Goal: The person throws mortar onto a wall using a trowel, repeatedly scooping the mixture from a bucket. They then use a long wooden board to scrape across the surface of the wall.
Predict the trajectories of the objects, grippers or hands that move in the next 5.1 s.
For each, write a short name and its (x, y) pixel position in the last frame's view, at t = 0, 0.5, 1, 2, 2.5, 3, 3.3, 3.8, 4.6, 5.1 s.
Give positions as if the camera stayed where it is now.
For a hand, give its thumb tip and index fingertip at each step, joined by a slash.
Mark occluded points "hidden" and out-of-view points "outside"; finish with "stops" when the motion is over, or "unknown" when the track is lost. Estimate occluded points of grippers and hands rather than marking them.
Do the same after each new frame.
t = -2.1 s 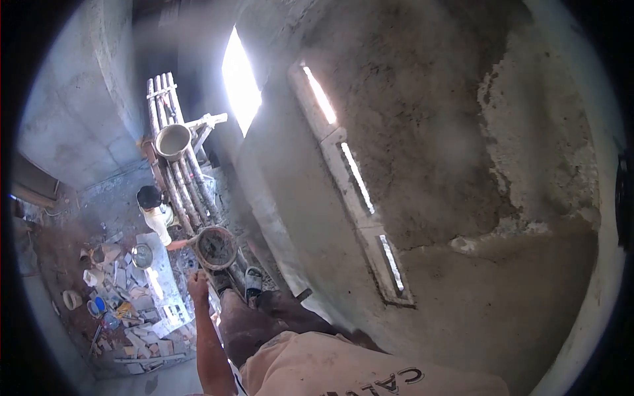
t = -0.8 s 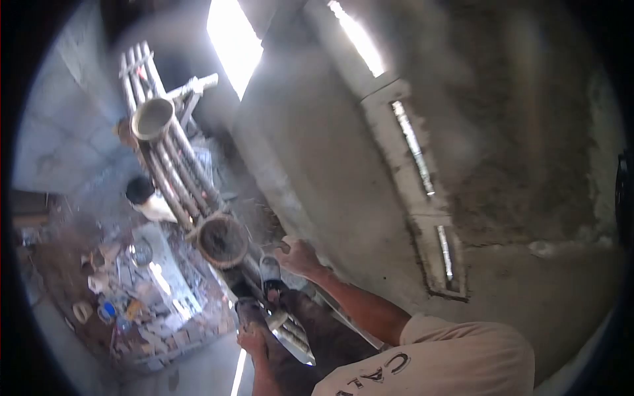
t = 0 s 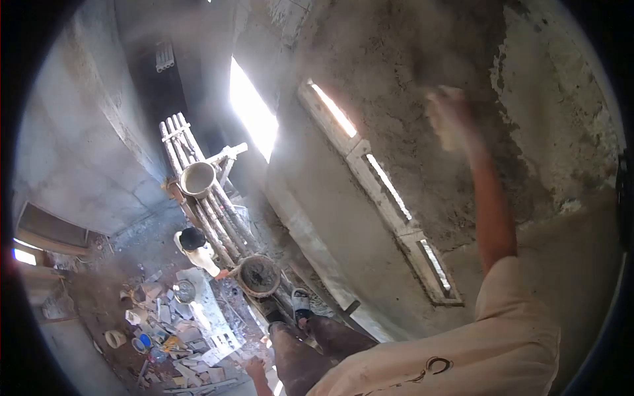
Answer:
metal trowel with wooden handle: (432, 79) (406, 97) (471, 107) (310, 217) (259, 269) (268, 258) (293, 170) (444, 10) (276, 283) (261, 279)
left hand: (253, 355)/(257, 357) (245, 349)/(247, 349) (254, 348)/(256, 347) (269, 360)/(266, 360) (276, 331)/(267, 338) (276, 332)/(272, 336) (258, 326)/(253, 327) (239, 356)/(245, 363) (279, 332)/(270, 336) (279, 333)/(270, 338)
right hand: (429, 92)/(427, 101) (409, 107)/(417, 105) (494, 131)/(501, 124) (324, 228)/(327, 225) (265, 277)/(266, 275) (278, 266)/(283, 266) (307, 189)/(315, 174) (442, 18)/(441, 25) (284, 291)/(285, 288) (271, 290)/(272, 291)

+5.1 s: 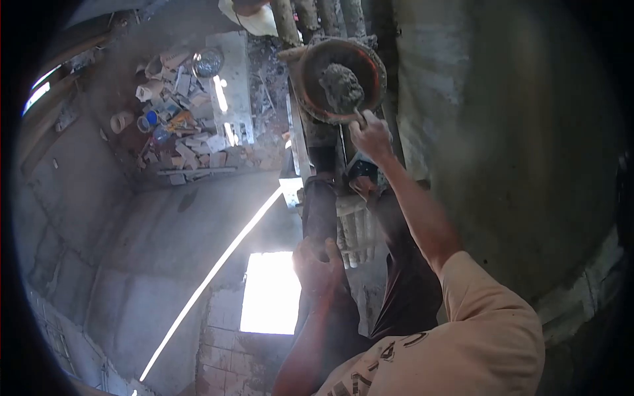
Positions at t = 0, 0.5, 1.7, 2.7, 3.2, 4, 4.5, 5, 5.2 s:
metal trowel with wooden handle: (346, 96) (573, 262) hidden hidden hidden hidden hidden hidden (596, 222)
left hand: (329, 243)/(306, 239) (331, 273)/(321, 261) (252, 293)/(259, 280) (202, 272)/(213, 266) (256, 295)/(260, 298) (246, 277)/(254, 283) (233, 239)/(241, 241) (266, 262)/(265, 255) (289, 285)/(277, 271)
right hand: (352, 127)/(356, 130) (542, 312)/(544, 294) unknown

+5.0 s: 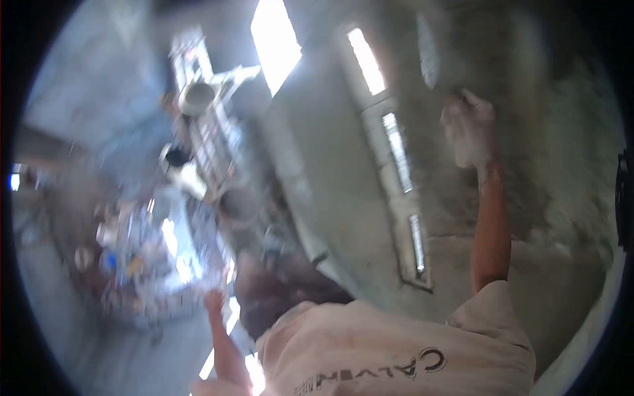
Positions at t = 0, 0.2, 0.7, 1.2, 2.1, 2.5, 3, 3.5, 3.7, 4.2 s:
metal trowel with wooden handle: (432, 67) (290, 186) (233, 203) (254, 204) (250, 223) (227, 225) (260, 209) (260, 199) (259, 217) (260, 198)
left hand: (221, 292)/(220, 291) (231, 290)/(225, 288) (242, 272)/(233, 277) stops
right hand: (451, 96)/(443, 100) (306, 192)/(309, 188) (237, 207)/(238, 206) (262, 215)/(266, 211) (256, 233)/(260, 232) (236, 226)/(236, 225) (272, 214)/(270, 209) (272, 211)/(272, 209) (256, 236)/(261, 233) (263, 209)/(267, 210)

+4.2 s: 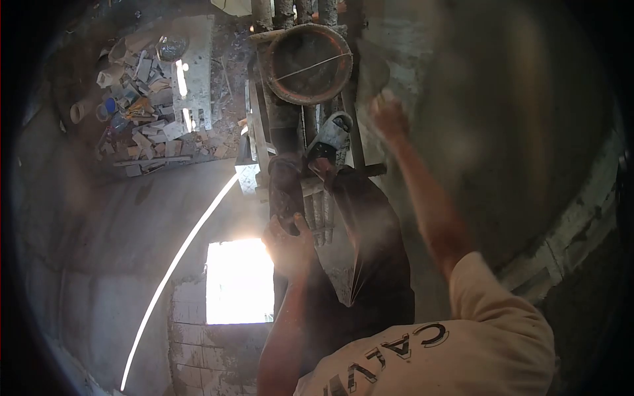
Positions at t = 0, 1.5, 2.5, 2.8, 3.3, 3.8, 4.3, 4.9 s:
metal trowel with wooden handle: (374, 75) (301, 59) (373, 127) (346, 109) (338, 119) (351, 72) (357, 101) (389, 175)
left hand: (297, 218)/(274, 219) (299, 218)/(279, 216) (322, 102)/(326, 96) (268, 60)/(257, 58) (301, 214)/(283, 205) (286, 159)/(268, 151) (279, 68)/(273, 70) (303, 76)/(298, 74)
right hand: (372, 100)/(376, 104) (311, 68)/(313, 68) (364, 151)/(369, 151) (343, 138)/(345, 136) (350, 136)/(356, 134) (360, 99)/(360, 98) (359, 127)/(361, 129) (387, 194)/(384, 204)

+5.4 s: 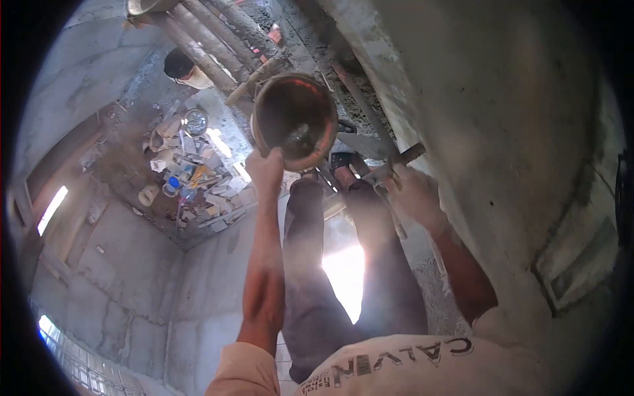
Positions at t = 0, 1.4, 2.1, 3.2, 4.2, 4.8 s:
metal trowel with wooden handle: (374, 150) hidden hidden hidden outside outside
orange mortar bucket with wire handle: (294, 121) (240, 338) (217, 322) (205, 325) outside (426, 378)
left hand: (275, 149)/(277, 146) (228, 373)/(224, 353) (210, 357)/(209, 335) (205, 357)/(202, 338) outside outside

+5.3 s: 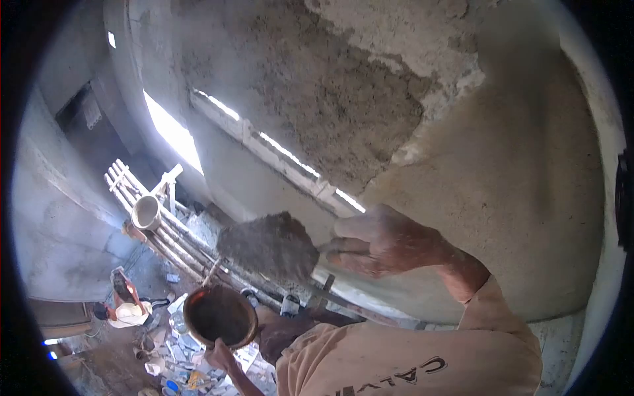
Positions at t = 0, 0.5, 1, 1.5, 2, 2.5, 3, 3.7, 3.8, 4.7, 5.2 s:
metal trowel with wooden handle: (295, 249) (490, 110) (287, 272) (283, 291) (278, 258) (252, 66) (317, 280) (278, 305) (278, 300) (312, 84) (273, 301)
orange mortar bucket with wire handle: (220, 317) (217, 334) (252, 288) (267, 277) (250, 299) (259, 305) (271, 300) (268, 299) (266, 298) (259, 312) (265, 302)
left hand: (218, 343)/(218, 340) (217, 353)/(217, 355) (242, 310)/(242, 312) (256, 305)/(257, 307) (248, 323)/(247, 323) (256, 327)/(254, 324) (264, 318)/(262, 319) (268, 322)/(266, 326) (264, 322)/(261, 327) (257, 337)/(254, 338) (262, 323)/(260, 327)
right hand: (337, 263)/(346, 244) (502, 126)/(482, 126) (305, 292)/(303, 284) (303, 303)/(309, 298) (303, 273)/(309, 259) (311, 70)/(287, 93) (341, 286)/(341, 279) (297, 315)/(303, 312) (298, 311)/(304, 307) (325, 105)/(323, 115) (293, 303)/(289, 294)

